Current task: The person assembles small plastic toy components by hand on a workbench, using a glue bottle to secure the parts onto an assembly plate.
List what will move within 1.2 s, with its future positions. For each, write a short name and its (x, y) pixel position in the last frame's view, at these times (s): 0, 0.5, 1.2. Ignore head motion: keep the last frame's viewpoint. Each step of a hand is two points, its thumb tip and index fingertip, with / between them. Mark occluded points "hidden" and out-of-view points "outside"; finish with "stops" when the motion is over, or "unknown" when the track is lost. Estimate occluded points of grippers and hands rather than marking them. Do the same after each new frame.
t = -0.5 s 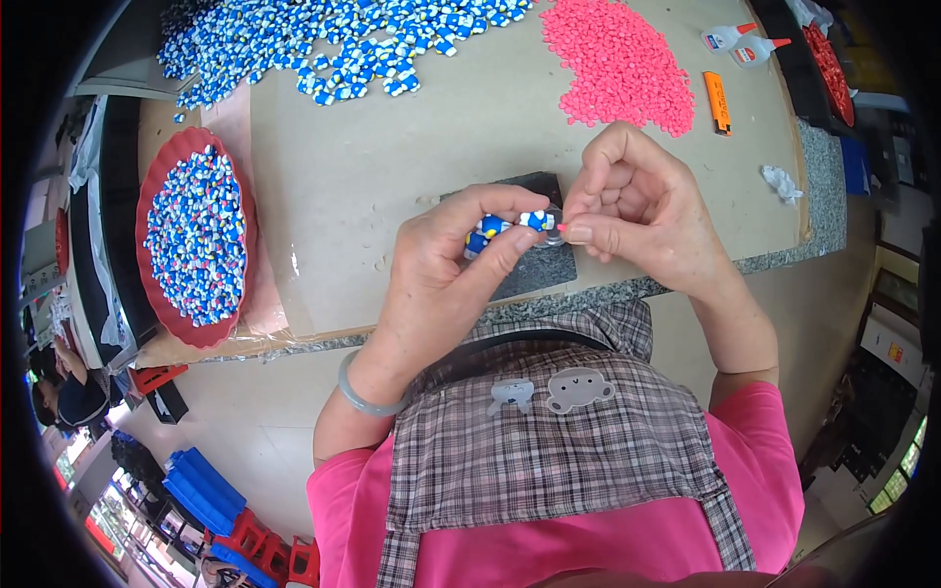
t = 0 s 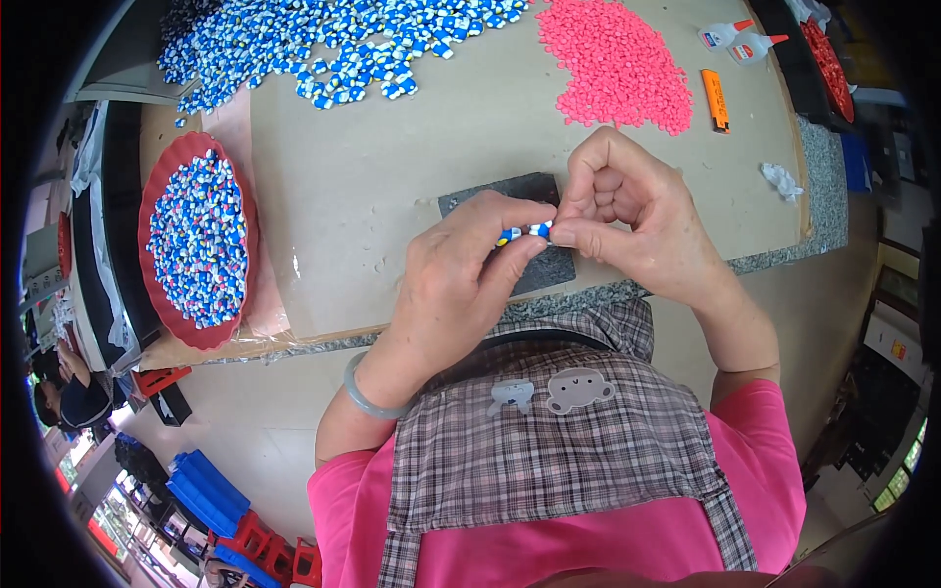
bunch of blue and white toy pieces: (509, 234) (489, 210) (352, 200)
blue and white toy piece: (541, 229) (520, 211) hidden
tiny pink plastic part: (539, 218) (520, 209) hidden
left hand: (537, 238)/(542, 213) (505, 216)/(517, 191) (321, 173)/(351, 171)
right hand: (556, 232)/(576, 196) (619, 161)/(647, 155) (630, 138)/(629, 128)

